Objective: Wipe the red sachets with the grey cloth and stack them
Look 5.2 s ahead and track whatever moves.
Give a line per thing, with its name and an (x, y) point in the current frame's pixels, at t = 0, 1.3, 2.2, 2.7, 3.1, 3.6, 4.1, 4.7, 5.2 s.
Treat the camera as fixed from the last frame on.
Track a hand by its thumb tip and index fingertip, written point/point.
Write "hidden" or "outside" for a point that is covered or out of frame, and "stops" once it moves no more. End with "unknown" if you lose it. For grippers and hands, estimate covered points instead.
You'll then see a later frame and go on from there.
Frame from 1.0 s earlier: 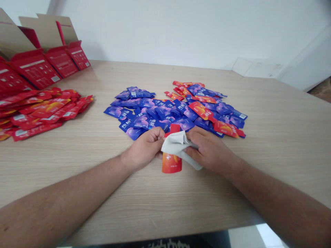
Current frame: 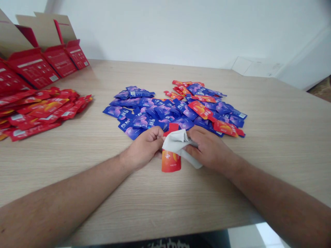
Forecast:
grey cloth: (180, 145) (181, 143) (177, 152) (175, 163) (175, 159) (179, 148) (177, 152) (176, 156) (180, 146)
right hand: (184, 148)/(184, 146) (185, 146)/(185, 143) (184, 153)/(183, 150) (183, 158)/(182, 156) (183, 157)/(182, 153) (183, 151)/(183, 147) (183, 152)/(183, 149) (183, 153)/(183, 150) (184, 150)/(184, 147)

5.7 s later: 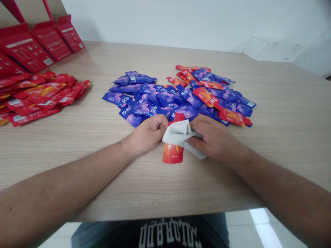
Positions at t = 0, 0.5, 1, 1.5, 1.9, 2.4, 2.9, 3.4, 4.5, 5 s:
red sachet: (174, 143) (175, 146) (176, 150) (175, 143) (175, 136) (174, 134) (175, 134) (174, 135) (176, 141) (175, 143)
grey cloth: (182, 136) (182, 133) (186, 130) (181, 137) (176, 146) (173, 159) (179, 140) (182, 137) (186, 127) (182, 134)
left hand: (176, 130)/(167, 131) (177, 136)/(170, 136) (179, 140)/(176, 142) (176, 130)/(167, 131) (175, 128)/(166, 130) (174, 126)/(166, 128) (175, 126)/(165, 127) (174, 125)/(165, 127) (176, 131)/(168, 131) (176, 133)/(168, 132)
right hand: (187, 138)/(187, 134) (188, 134)/(190, 132) (188, 132)/(192, 130) (186, 139)/(188, 136) (184, 146)/(185, 144) (183, 154)/(181, 153) (186, 144)/(184, 141) (185, 142)/(187, 139) (187, 134)/(190, 130) (186, 136)/(189, 133)

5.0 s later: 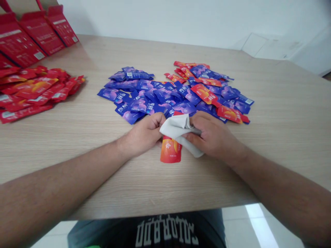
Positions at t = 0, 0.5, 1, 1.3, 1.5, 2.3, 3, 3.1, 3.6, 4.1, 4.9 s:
red sachet: (172, 141) (174, 133) (173, 132) (172, 132) (173, 134) (173, 135) (172, 131) (173, 131) (173, 137) stops
grey cloth: (179, 131) (173, 150) (175, 142) (171, 154) (178, 135) (178, 133) (171, 157) (175, 141) (182, 128) (180, 129) (185, 125)
left hand: (173, 131)/(165, 130) (172, 128)/(163, 129) (171, 125)/(163, 127) (171, 125)/(163, 127) (172, 124)/(163, 127) (172, 124)/(163, 127) (171, 124)/(163, 126) (171, 124)/(163, 126) (172, 126)/(164, 127) (174, 132)/(166, 131) (173, 129)/(166, 128)
right hand: (183, 134)/(187, 130) (182, 144)/(182, 142) (182, 143)/(183, 139) (181, 149)/(180, 147) (183, 140)/(180, 134) (184, 139)/(182, 134) (181, 152)/(178, 152) (183, 144)/(180, 141) (185, 133)/(186, 130) (184, 133)/(186, 129) (185, 128)/(189, 125)

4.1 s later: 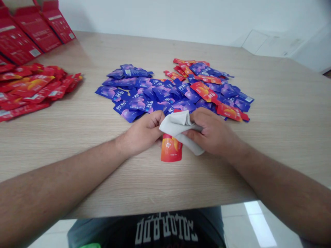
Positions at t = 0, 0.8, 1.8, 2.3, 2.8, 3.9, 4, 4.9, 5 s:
red sachet: (173, 138) (173, 137) (173, 138) (173, 139) (172, 140) (161, 141) (164, 140) (177, 133) (178, 131)
grey cloth: (179, 127) (185, 123) (184, 123) (184, 124) (184, 123) (184, 141) (187, 140) (194, 127) (196, 120)
left hand: (174, 130)/(166, 129) (173, 127)/(165, 126) (174, 129)/(166, 128) (174, 128)/(165, 128) (175, 129)/(166, 128) (178, 133)/(178, 139) (179, 133)/(179, 135) (175, 130)/(170, 132) (174, 128)/(169, 131)
right hand: (183, 130)/(186, 127) (185, 126)/(188, 123) (185, 129)/(188, 126) (184, 130)/(188, 126) (185, 128)/(189, 126) (182, 148)/(174, 135) (183, 144)/(177, 131) (189, 123)/(188, 118) (193, 118)/(193, 113)

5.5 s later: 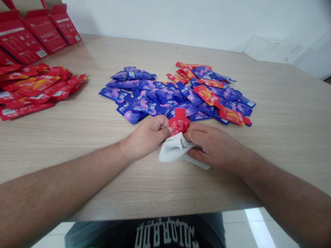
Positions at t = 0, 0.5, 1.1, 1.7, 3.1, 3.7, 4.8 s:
grey cloth: (177, 149) (177, 150) (181, 140) (180, 141) (181, 140) (175, 158) (178, 151)
right hand: (188, 146)/(188, 145) (187, 147)/(187, 146) (188, 141)/(190, 139) (188, 144)/(186, 142) (186, 145)/(189, 143) (186, 154)/(186, 155) (187, 151)/(187, 152)

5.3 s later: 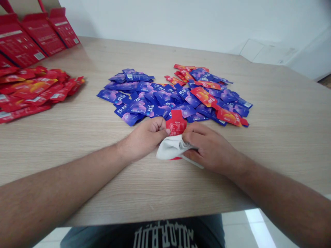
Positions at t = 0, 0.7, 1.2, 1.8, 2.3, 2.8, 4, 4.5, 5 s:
red sachet: (175, 134) (176, 134) (176, 133) (176, 140) (175, 143) (176, 146) (176, 148) (176, 144) (174, 137)
grey cloth: (175, 148) (172, 158) (178, 154) (185, 133) (179, 148) (189, 131) (185, 136) (186, 134) (174, 152)
left hand: (174, 132)/(167, 135) (174, 132)/(167, 135) (177, 133)/(169, 135) (177, 135)/(168, 135) (177, 140)/(168, 140) (177, 141)/(170, 141) (179, 143)/(172, 143) (177, 139)/(169, 138) (177, 136)/(168, 135)
right hand: (183, 150)/(183, 148) (182, 155)/(180, 155) (186, 151)/(186, 152) (185, 140)/(191, 137) (183, 145)/(188, 142) (185, 134)/(192, 132) (185, 136)/(190, 132) (184, 140)/(191, 136) (181, 154)/(185, 152)

